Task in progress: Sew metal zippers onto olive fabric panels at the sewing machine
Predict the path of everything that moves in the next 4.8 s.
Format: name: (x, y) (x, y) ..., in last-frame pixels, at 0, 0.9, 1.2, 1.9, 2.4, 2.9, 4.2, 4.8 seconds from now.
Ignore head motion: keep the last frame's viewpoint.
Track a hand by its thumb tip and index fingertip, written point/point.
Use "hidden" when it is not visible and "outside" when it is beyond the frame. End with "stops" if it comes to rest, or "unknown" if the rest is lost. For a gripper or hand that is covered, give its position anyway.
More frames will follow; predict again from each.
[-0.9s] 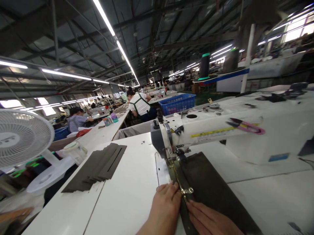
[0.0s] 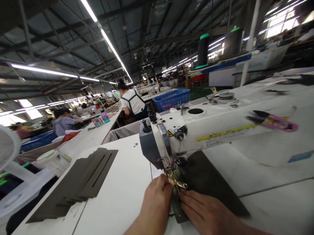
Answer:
olive fabric panel with metal zipper: (201, 185) (193, 189) (195, 180) (195, 177) (196, 177) (195, 176) (196, 175) (195, 172)
left hand: (172, 188)/(175, 186) (173, 198)/(178, 189) (166, 203)/(179, 195) (163, 203)/(171, 197) (164, 197)/(172, 192) (168, 199)/(176, 202) (172, 195)/(179, 192) (167, 195)/(175, 189)

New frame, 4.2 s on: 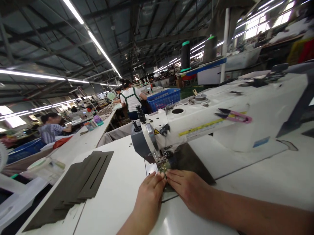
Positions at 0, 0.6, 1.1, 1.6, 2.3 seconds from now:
olive fabric panel with metal zipper: (184, 166) (183, 163) (183, 164) (183, 159) (182, 160)
left hand: (164, 185)/(170, 182) (160, 186)/(167, 180) (164, 185)/(169, 185) (162, 174)/(165, 175) (163, 177)/(165, 178)
right hand: (176, 187)/(164, 181) (177, 184)/(165, 179) (179, 182)/(168, 182) (173, 172)/(162, 175) (172, 173)/(162, 177)

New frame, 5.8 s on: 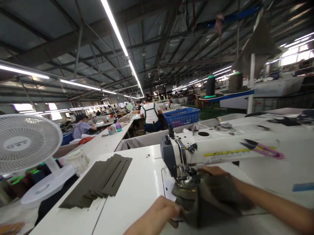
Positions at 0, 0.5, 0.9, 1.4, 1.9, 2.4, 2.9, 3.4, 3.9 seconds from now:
olive fabric panel with metal zipper: (206, 198) (213, 202) (219, 206) (216, 223) (215, 222) (216, 225) (215, 220) (214, 217) (213, 218)

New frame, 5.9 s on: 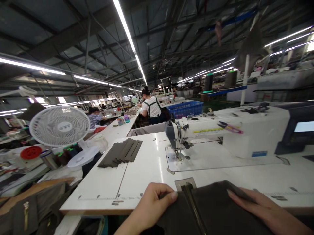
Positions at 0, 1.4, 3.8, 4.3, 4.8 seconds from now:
olive fabric panel with metal zipper: (206, 210) (184, 200) hidden hidden hidden
olive fabric panel with metal zipper: hidden hidden hidden outside (212, 168)
slotted olive zipper facing strip: (133, 151) (133, 151) (145, 155) (147, 162) (149, 171)
left hand: (178, 193)/(176, 204) (174, 188)/(170, 173) (139, 162)/(143, 161) unknown
right hand: (224, 186)/(215, 190) (191, 188)/(187, 172) unknown

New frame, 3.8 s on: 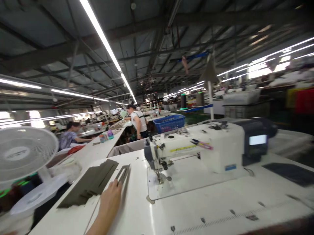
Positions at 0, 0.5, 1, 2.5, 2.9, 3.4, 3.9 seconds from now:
olive fabric panel with metal zipper: hidden outside (191, 193) (187, 201) (188, 201) (188, 200) (189, 207)
slotted olive zipper facing strip: (124, 181) (125, 191) (126, 203) (127, 206) (127, 206) (127, 206) (139, 231)
slotted olive zipper facing strip: (119, 175) (118, 182) stops

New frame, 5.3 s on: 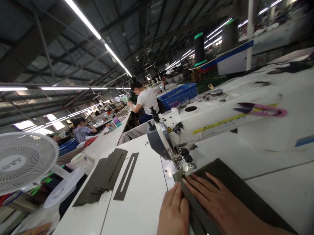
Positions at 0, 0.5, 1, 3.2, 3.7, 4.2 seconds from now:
olive fabric panel with metal zipper: (226, 199) (230, 191) (229, 193) (222, 174) (217, 175) (216, 176)
slotted olive zipper facing strip: (192, 209) (182, 193) (189, 199) (180, 179) (191, 185) (193, 188)
right hand: (201, 204)/(182, 186) (190, 195)/(180, 179) (197, 202)/(184, 181) (188, 176)/(180, 164) (195, 184)/(181, 173) (197, 187)/(180, 176)

